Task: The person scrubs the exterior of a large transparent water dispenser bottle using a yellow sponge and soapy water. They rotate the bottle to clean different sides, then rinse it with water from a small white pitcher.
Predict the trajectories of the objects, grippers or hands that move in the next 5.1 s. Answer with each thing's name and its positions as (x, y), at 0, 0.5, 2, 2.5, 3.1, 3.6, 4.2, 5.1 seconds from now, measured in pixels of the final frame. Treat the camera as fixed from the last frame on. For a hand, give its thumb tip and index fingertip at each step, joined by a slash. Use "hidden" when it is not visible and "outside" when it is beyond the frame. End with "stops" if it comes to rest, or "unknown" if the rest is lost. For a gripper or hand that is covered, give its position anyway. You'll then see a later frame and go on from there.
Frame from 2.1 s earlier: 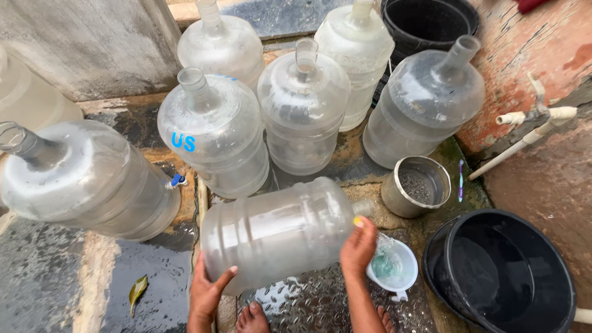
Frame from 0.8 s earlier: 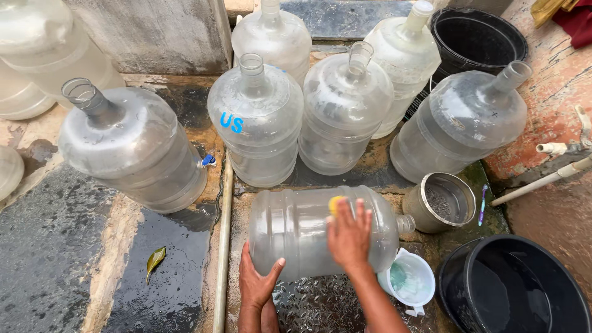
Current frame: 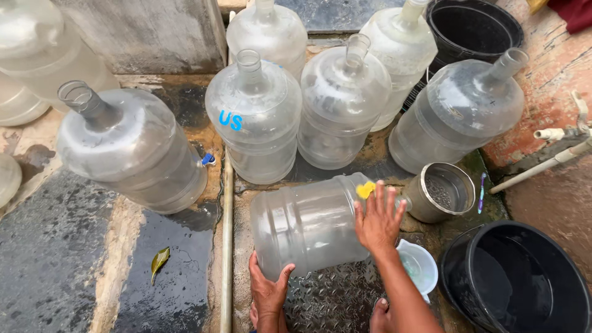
large transparent water bottle: (319, 225) (316, 236) (329, 226) (332, 227) (335, 222) (327, 226) (342, 225) (336, 217)
yellow sponge: (367, 191) (371, 195) (346, 190) (338, 192) (311, 196) (370, 174) (391, 197) (326, 200)
left hand: (295, 268)/(251, 255) (292, 291)/(255, 274) (314, 249)/(283, 224) (320, 256)/(283, 235) (326, 259)/(290, 242) (325, 267)/(292, 249) (306, 228)/(274, 215) (291, 241)/(258, 229)
right hand: (357, 203)/(373, 193) (370, 198)/(373, 193) (326, 205)/(343, 184) (317, 209)/(334, 190) (300, 215)/(304, 197) (356, 185)/(364, 171) (386, 205)/(394, 188) (317, 212)/(332, 186)

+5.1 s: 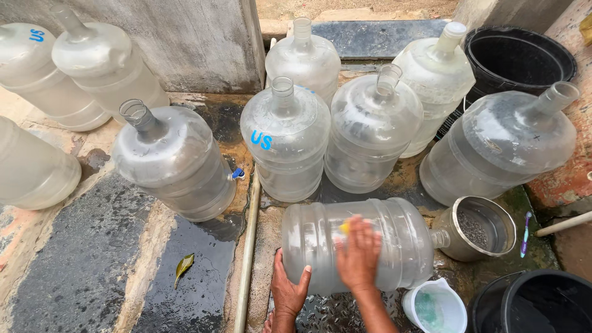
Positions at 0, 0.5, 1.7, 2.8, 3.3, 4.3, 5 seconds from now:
large transparent water bottle: (357, 246) (364, 259) (360, 248) (358, 241) (364, 239) (352, 251) (352, 253)
yellow sponge: (347, 228) (410, 224) hidden (403, 245) (421, 310) (381, 222) (342, 214)
left hand: (309, 266)/(278, 249) (317, 288)/(286, 266) (327, 305)/(290, 279) (303, 288)/(269, 264) (325, 240)/(316, 222) (320, 279)/(300, 262) (374, 245)/(354, 216)
right hand: (337, 238)/(355, 214) (380, 221)/(405, 210) (281, 226)/(298, 212) (413, 255)/(408, 240) (426, 304)/(426, 299) (355, 242)/(353, 227) (411, 246)/(432, 240)

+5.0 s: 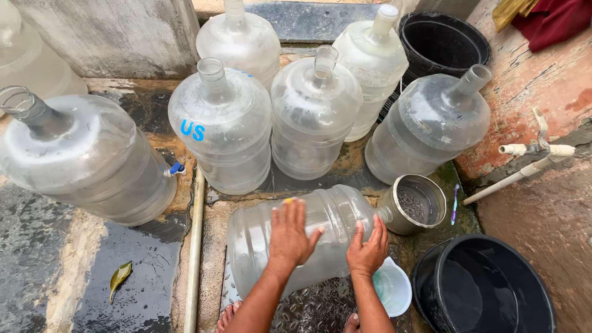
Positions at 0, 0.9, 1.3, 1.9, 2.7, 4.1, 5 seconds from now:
large transparent water bottle: (302, 239) (292, 237) (301, 229) (300, 242) (296, 241) (290, 239) (283, 242)
yellow sponge: (290, 202) (318, 223) (272, 192) (296, 205) (295, 207) (300, 214) (273, 206)
left hand: (322, 229)/(302, 202) (341, 258)/(331, 225) (310, 211)/(286, 190) (319, 234)/(303, 206) (322, 237)/(306, 208) (326, 239)/(307, 207) (302, 217)/(281, 201)
right hand: (357, 225)/(376, 217) (338, 230)/(362, 215) (357, 240)/(372, 230) (351, 264)/(369, 255) (361, 309)/(368, 314) (300, 267)/(291, 251) (331, 252)/(351, 237)

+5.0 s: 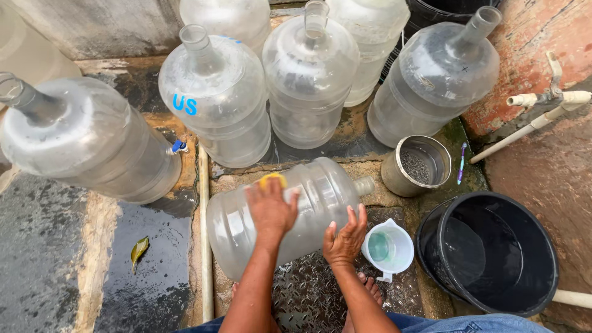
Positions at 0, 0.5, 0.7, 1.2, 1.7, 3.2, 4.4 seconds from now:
large transparent water bottle: (283, 216) (277, 221) (299, 220) (302, 207) (292, 207) (298, 208) (302, 213)
yellow sponge: (272, 181) (247, 193) (302, 187) (352, 205) (334, 169) (346, 204) (347, 205)
left hand: (301, 191)/(280, 176) (265, 203)/(250, 191) (308, 207)/(308, 191) (324, 210)/(320, 194) (309, 213)/(300, 188) (323, 192)/(321, 192) (187, 204)/(195, 168)
right hand: (331, 224)/(351, 209) (334, 224)/(356, 219) (341, 198)/(372, 185) (346, 225)/(365, 209) (320, 187)/(334, 171) (350, 215)/(348, 202) (348, 218)/(348, 203)

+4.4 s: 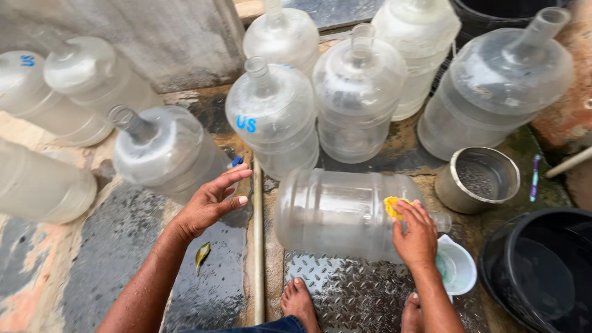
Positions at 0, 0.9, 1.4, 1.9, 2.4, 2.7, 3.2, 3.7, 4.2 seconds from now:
large transparent water bottle: (350, 216) (351, 209) (348, 216) (349, 207) (348, 216) (340, 215) (341, 213) (335, 217) (335, 211)
yellow sponge: (396, 207) (399, 202) (322, 196) (316, 191) (374, 209) (453, 231) (467, 238) (482, 245) (498, 253)
small white pitcher: (454, 267) (454, 267) (454, 267) (454, 267) (454, 267) (454, 267) (454, 267) (443, 263) (456, 250)
left hand: (245, 200)/(252, 170) (293, 144)/(352, 133) (319, 203)/(316, 182) (321, 214)/(307, 196) (308, 216)/(290, 206) (298, 206)/(282, 196) (291, 207)/(269, 202) stops
right hand: (397, 221)/(396, 206) (395, 219)/(396, 203) (318, 212)/(324, 194) (314, 222)/(319, 197) (381, 222)/(383, 217) (451, 230)/(461, 229) (428, 257)/(428, 257) (452, 272)/(472, 269) (482, 260)/(491, 251)

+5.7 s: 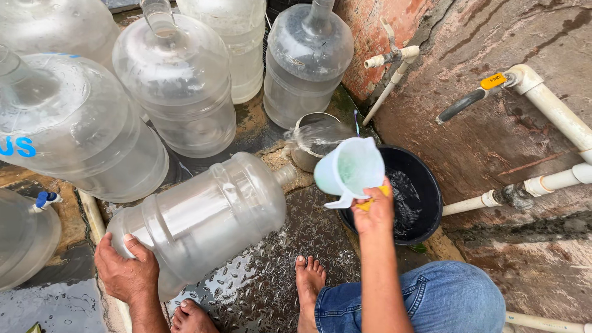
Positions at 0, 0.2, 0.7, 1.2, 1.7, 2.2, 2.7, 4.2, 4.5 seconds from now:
large transparent water bottle: (197, 222) (200, 221) (201, 226) (202, 224) (208, 225) (199, 226) (163, 216) (208, 226) (213, 236)
yellow sponge: (372, 198) (339, 212) (318, 211) (242, 182) (204, 187) (199, 205) (193, 223) (217, 188) hidden
small white pitcher: (351, 170) (320, 192) (311, 213) (309, 219) stops
left hand: (131, 239)/(110, 238) (131, 236)/(111, 235) (135, 240)/(114, 238) (128, 247)/(107, 239) (139, 250)/(119, 242) (149, 269)/(122, 271) (133, 281)/(98, 297) (145, 255)/(117, 253) (153, 266)/(120, 268)
right hand: (365, 190)/(377, 171) (330, 206)/(342, 191) (316, 214)/(324, 207) (226, 209)/(238, 185) (187, 206)/(202, 186) (216, 183)/(226, 164) (199, 236)/(193, 212) (201, 216)/(214, 185) (223, 192)/(236, 174)

